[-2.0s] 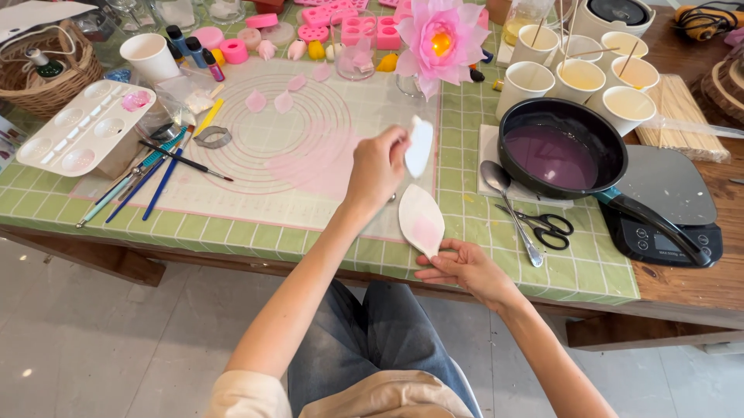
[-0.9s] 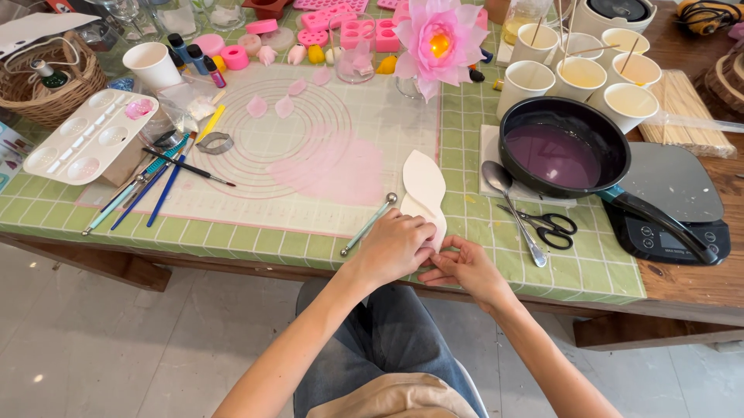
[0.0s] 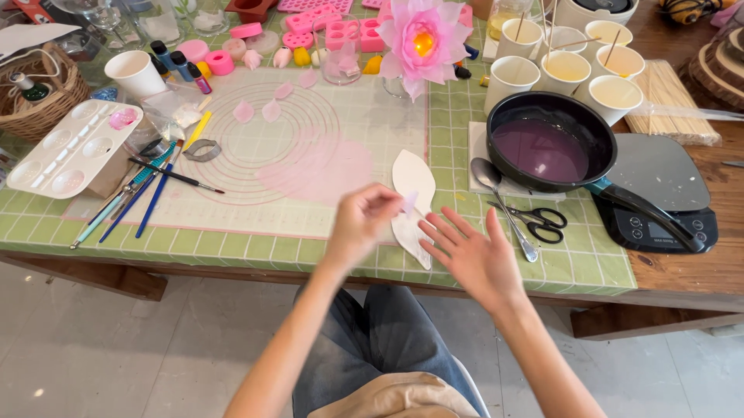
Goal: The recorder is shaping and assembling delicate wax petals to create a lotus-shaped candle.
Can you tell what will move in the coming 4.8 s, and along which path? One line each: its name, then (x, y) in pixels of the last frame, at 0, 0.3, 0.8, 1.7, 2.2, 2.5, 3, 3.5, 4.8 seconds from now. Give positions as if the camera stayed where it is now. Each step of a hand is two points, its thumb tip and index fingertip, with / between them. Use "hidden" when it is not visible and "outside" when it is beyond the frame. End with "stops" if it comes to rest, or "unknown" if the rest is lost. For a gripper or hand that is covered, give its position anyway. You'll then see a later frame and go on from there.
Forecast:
mint-handled metal ball tool: (358, 214) (358, 214) (360, 221) (461, 291) (427, 280) (423, 248) (448, 243) (449, 266) (441, 252)
pink wax petal: (408, 203) (456, 262) (465, 259) (471, 269) (486, 262) (490, 258) (483, 254) (483, 253) (488, 260)
left hand: (400, 205)/(405, 203) (460, 280)/(454, 266) (345, 239)/(344, 228) (455, 271)/(455, 257) (431, 274)/(433, 267) (427, 255)/(416, 234) (472, 245)/(467, 245) (451, 272)/(436, 271) (437, 255)/(433, 261)
right hand: (494, 207)/(439, 208) (502, 213)/(436, 196) (517, 208)/(450, 185) (523, 206)/(438, 192) (549, 203)/(463, 182) (564, 207)/(474, 173) (558, 215)/(465, 183) (537, 213)/(462, 189) (529, 214)/(474, 205)

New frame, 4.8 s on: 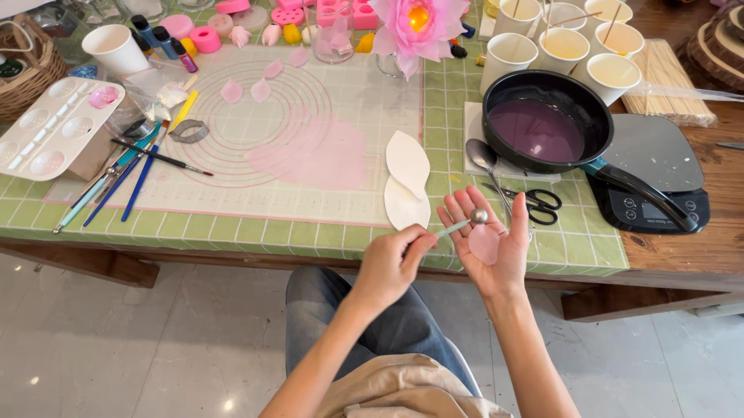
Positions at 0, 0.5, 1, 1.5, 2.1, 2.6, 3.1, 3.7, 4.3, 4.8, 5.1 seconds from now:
mint-handled metal ball tool: (439, 233) (434, 240) (422, 240) (429, 238) (435, 248) (438, 250) (440, 238) (456, 258) (443, 249) (451, 249) (463, 237)
left hand: (433, 238)/(429, 245) (432, 244)/(420, 246) (426, 249)/(412, 244) (428, 245)/(420, 248) (430, 251)/(422, 258) (441, 260)/(423, 258) (435, 244)/(427, 260) (454, 269)/(441, 285) (437, 244)/(429, 274) (454, 257)/(435, 255) (456, 242)/(436, 249)
right hand: (526, 196)/(471, 189) (516, 200)/(461, 191) (509, 194)/(458, 189) (508, 194)/(458, 188) (519, 195)/(465, 186) (511, 193)/(459, 185) (508, 196)/(460, 187) (516, 200)/(460, 191) (504, 200)/(458, 190) (527, 197)/(462, 190) (531, 199)/(464, 197)

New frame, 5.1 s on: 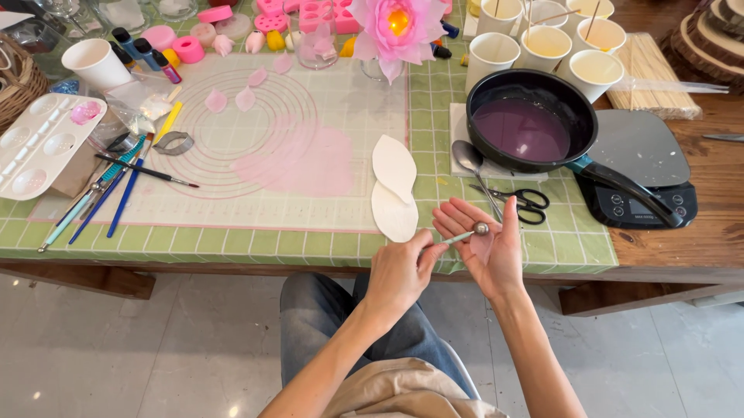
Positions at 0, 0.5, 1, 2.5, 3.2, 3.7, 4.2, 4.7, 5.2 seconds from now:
mint-handled metal ball tool: (443, 243) (431, 191) (424, 198) stops
pink wax petal: (481, 242) (501, 234) (499, 232) (444, 234) (444, 235) (448, 210) stops
left hand: (443, 246)/(424, 252) (427, 199)/(416, 216) (488, 209)/(471, 218) (435, 219)/(443, 212) (434, 213)/(439, 211) (431, 197)/(441, 188) (446, 217)/(431, 212) (433, 217)/(431, 213) (431, 209)/(430, 210)
right hand: (517, 200)/(451, 199) (540, 195)/(487, 178) (549, 194)/(497, 164) (449, 228)/(432, 239) (449, 228)/(430, 237) (455, 208)/(441, 196) (459, 211)/(456, 205) stops

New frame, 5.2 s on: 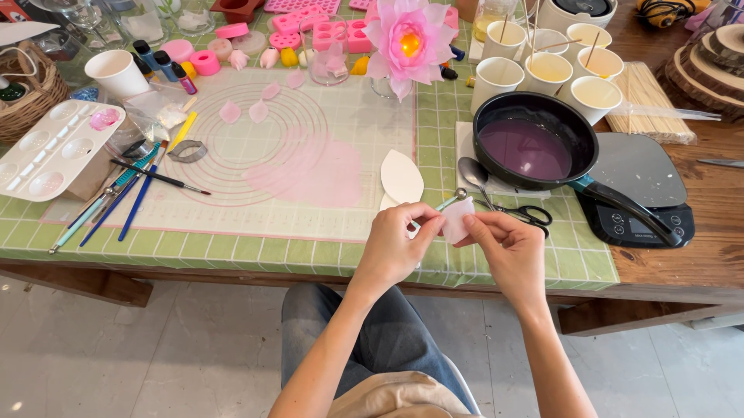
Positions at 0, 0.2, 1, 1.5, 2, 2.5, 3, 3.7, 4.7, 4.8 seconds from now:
mint-handled metal ball tool: (438, 208) (438, 208) (391, 190) (404, 184) (410, 178) (413, 181) (410, 179) (430, 175) (450, 228) (449, 227)
pink wax petal: (457, 219) (451, 219) (334, 179) (274, 100) (284, 101) stops
pink wax petal: (295, 135) (295, 135) (295, 135) hidden hidden hidden (301, 130) (325, 157) (398, 230) (398, 230)
left hand: (443, 220)/(441, 221) (447, 224)/(435, 210) (331, 173)/(332, 173) (265, 102)/(264, 100) (302, 131)/(308, 126) (297, 128)/(303, 118) (298, 133)/(300, 130) (329, 158)/(334, 146) (397, 260)/(401, 245) (397, 260)/(400, 245)
right hand: (471, 222)/(465, 218) (463, 222)/(457, 220) (421, 201)/(419, 187) (450, 210)/(445, 205) (451, 208)/(446, 205) (453, 212)/(446, 208) (439, 216)/(436, 209) (446, 208)/(445, 197) (453, 244)/(452, 231) (452, 243)/(451, 230)

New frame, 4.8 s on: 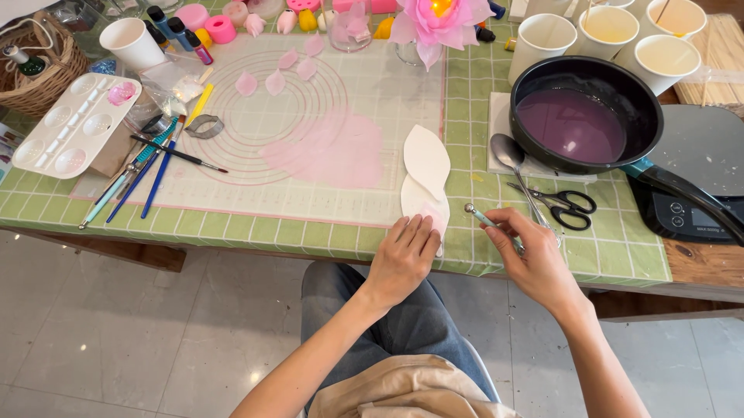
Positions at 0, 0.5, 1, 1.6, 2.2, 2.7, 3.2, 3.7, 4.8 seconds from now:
white petal veiner mold, top half: (427, 159) (427, 159) (427, 159) (427, 159) (427, 159) (450, 158) (462, 189) (512, 188) (433, 206)
mint-handled metal ball tool: (494, 226) (485, 229) (455, 231) (453, 226) (460, 216) (525, 215) (511, 196) (543, 199) (479, 190)
left hand: (427, 246)/(431, 230) (429, 243)/(433, 229) (440, 254)/(436, 227) (437, 261)/(437, 238) (413, 217)/(413, 207) (441, 141)/(421, 113) (429, 169)/(424, 145) (406, 209)/(417, 201) (417, 199)/(397, 192)
right hand: (489, 231)/(489, 216) (484, 235)/(480, 219) (459, 236)/(453, 225) (461, 232)/(458, 226) (467, 225)/(463, 215) (506, 221)/(515, 199) (485, 188)/(469, 186) (532, 192)/(512, 188) (455, 199)/(453, 189)

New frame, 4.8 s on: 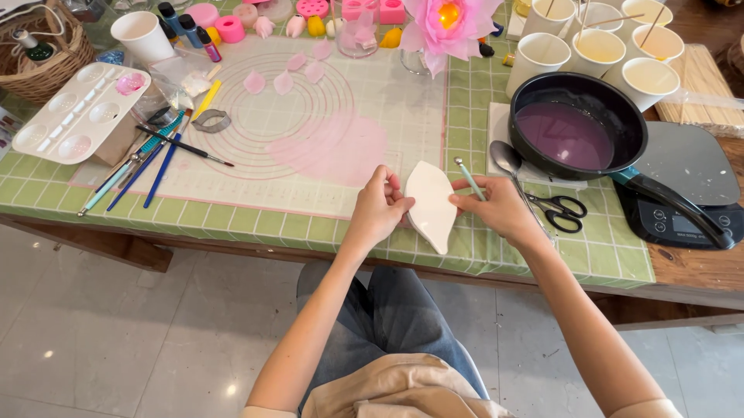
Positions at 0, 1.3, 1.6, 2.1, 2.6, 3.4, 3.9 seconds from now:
white petal veiner mold, top half: (430, 206) (427, 193) (427, 193) (427, 193) (424, 188) stops
mint-handled metal ball tool: (477, 189) (473, 180) (448, 156) (437, 158) stops
left hand: (414, 200)/(396, 191) (432, 233)/(433, 224) (432, 245)/(442, 235) (428, 242)/(429, 239) (433, 235)/(431, 224) (422, 219)/(428, 214) (436, 220)/(433, 215)
right hand: (451, 200)/(449, 191) (469, 193)/(473, 175) (455, 165)/(455, 145) (454, 178)/(436, 164) (446, 233)/(439, 217) (444, 226)/(443, 199) (447, 220)/(443, 206)

